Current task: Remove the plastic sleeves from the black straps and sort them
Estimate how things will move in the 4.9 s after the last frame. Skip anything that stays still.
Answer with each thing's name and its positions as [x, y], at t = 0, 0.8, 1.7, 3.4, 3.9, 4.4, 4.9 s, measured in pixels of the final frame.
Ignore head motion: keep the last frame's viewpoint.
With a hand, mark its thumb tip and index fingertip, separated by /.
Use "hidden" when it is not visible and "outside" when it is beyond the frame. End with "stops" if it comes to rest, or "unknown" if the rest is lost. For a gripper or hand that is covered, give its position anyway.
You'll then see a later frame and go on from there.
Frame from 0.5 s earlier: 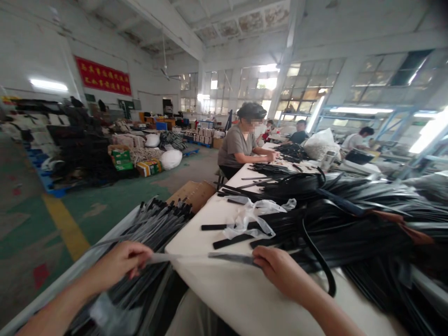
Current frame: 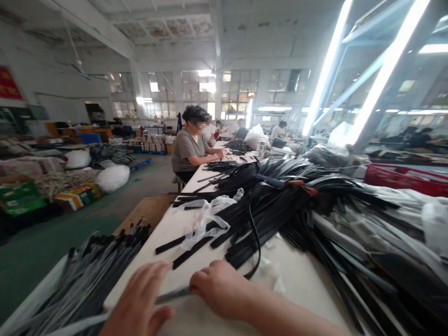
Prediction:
black strap: [183, 292] [200, 266] [189, 275] [106, 248] hidden hidden hidden
clear plastic sleeve: [165, 298] [178, 284] [163, 309] [73, 302] hidden hidden hidden
clear plastic sleeve: [204, 222] [204, 222] [204, 222] [204, 222] [177, 234] [172, 312] [211, 204]
right hand: [194, 293]/[197, 291] [221, 261]/[223, 263] [214, 257]/[216, 257] [231, 231]/[224, 220] [237, 220]/[238, 220] [221, 275]/[211, 228] [245, 207]/[243, 213]

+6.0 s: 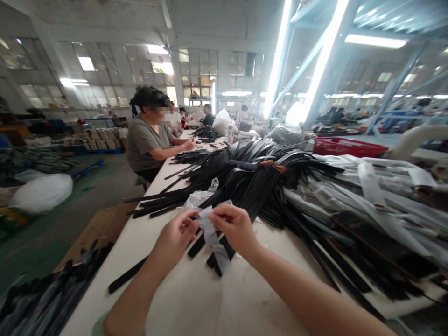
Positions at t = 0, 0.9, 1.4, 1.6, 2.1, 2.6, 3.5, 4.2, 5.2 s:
clear plastic sleeve: [218, 252] [214, 280] [203, 268] [200, 267] [200, 262] [200, 263] [204, 259] [200, 263] [193, 270]
black strap: hidden [238, 211] [233, 198] [234, 200] [233, 201] [231, 204] [219, 214] [217, 215] [241, 189]
left hand: [205, 225]/[202, 218] [221, 232]/[218, 246] [218, 235]/[207, 242] [217, 234]/[213, 239] [214, 227]/[212, 240] [214, 229]/[211, 238] [212, 227]/[213, 243] [207, 223]/[216, 242] unknown
right hand: [206, 219]/[206, 224] [235, 202]/[242, 205] [228, 202]/[236, 211] [225, 207]/[233, 219] [226, 210]/[236, 220] [225, 213]/[233, 221] [209, 214]/[209, 227] [205, 217]/[198, 230] [225, 198]/[216, 212]

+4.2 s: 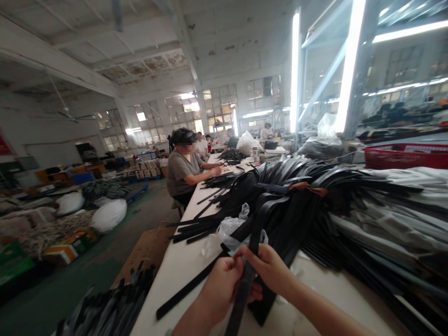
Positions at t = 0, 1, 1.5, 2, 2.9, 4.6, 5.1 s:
clear plastic sleeve: [240, 299] [234, 303] [230, 306] [229, 326] outside hidden hidden
black strap: [253, 245] [276, 216] [256, 234] [252, 258] [234, 309] hidden hidden
clear plastic sleeve: [231, 241] [231, 241] [231, 241] [231, 241] [231, 241] [239, 249] [232, 244]
right hand: [241, 246]/[235, 260] [260, 227]/[252, 241] [252, 238]/[255, 251] [256, 233]/[256, 242] [241, 260]/[244, 265] [248, 256]/[249, 260] [280, 215]/[275, 223]

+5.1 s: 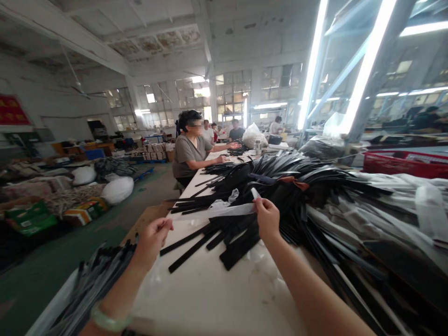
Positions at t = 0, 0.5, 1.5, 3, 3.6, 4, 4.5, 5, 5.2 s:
clear plastic sleeve: [214, 213] [208, 281] [207, 256] [203, 252] [201, 256] [199, 254] [199, 261] [205, 261] [205, 261]
black strap: hidden hidden hidden [223, 227] [229, 218] [225, 224] [227, 231] [226, 240] [220, 245]
left hand: [171, 218]/[171, 230] [144, 302]/[149, 289] [223, 234]/[213, 238] [216, 224]/[217, 223] [218, 229]/[212, 234] [219, 228]/[213, 232] [223, 228]/[222, 244] [225, 234]/[222, 250] [224, 231]/[226, 247]
right hand: [257, 197]/[253, 204] [219, 229]/[220, 233] [215, 229]/[215, 231] [230, 222]/[229, 223] [227, 219]/[227, 220] [226, 225]/[226, 227] [234, 230]/[237, 234] [232, 234]/[238, 236] [223, 245]/[228, 243]

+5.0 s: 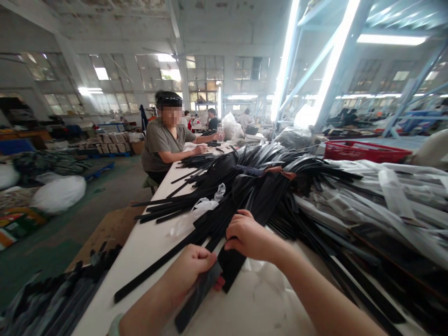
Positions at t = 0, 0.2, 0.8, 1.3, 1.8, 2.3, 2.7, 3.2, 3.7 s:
clear plastic sleeve: [196, 299] [196, 296] [185, 315] [187, 311] [195, 294] [199, 293] [191, 299] [195, 307] [186, 328]
black strap: [221, 257] [214, 265] [223, 250] [226, 245] [224, 239] [218, 253] [216, 238] [224, 248] [217, 265]
left hand: [221, 251]/[217, 270] [219, 246]/[221, 264] [223, 256]/[223, 273] [223, 256]/[226, 274] [219, 251]/[224, 268] [222, 250]/[225, 265] [219, 248]/[220, 258] [224, 248]/[229, 266] [223, 250]/[228, 268]
right hand: [227, 246]/[234, 247] [218, 263]/[223, 260] [232, 234]/[237, 238] [233, 216]/[241, 226] [226, 217]/[236, 230] [214, 229]/[228, 235] [219, 220]/[230, 231] [217, 230]/[234, 237] [211, 241]/[225, 248]

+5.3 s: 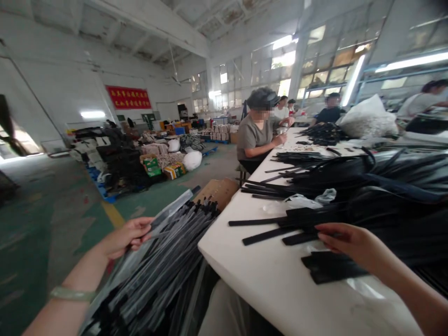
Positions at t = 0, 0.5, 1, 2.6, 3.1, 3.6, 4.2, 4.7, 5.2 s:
clear plastic sleeve: [300, 201] [300, 201] [305, 196] [257, 238] [301, 247] [289, 261] [288, 242] [285, 254] [280, 254]
left hand: [153, 229]/[159, 224] [262, 219]/[267, 207] [308, 183]/[315, 185] unknown
right hand: [317, 237]/[315, 228] [328, 242]/[316, 232] [323, 228]/[316, 220] [312, 249]/[309, 237] [312, 241]/[326, 246] [314, 248]/[306, 248] [329, 219]/[326, 218] [343, 232]/[336, 215] [355, 226]/[354, 224]

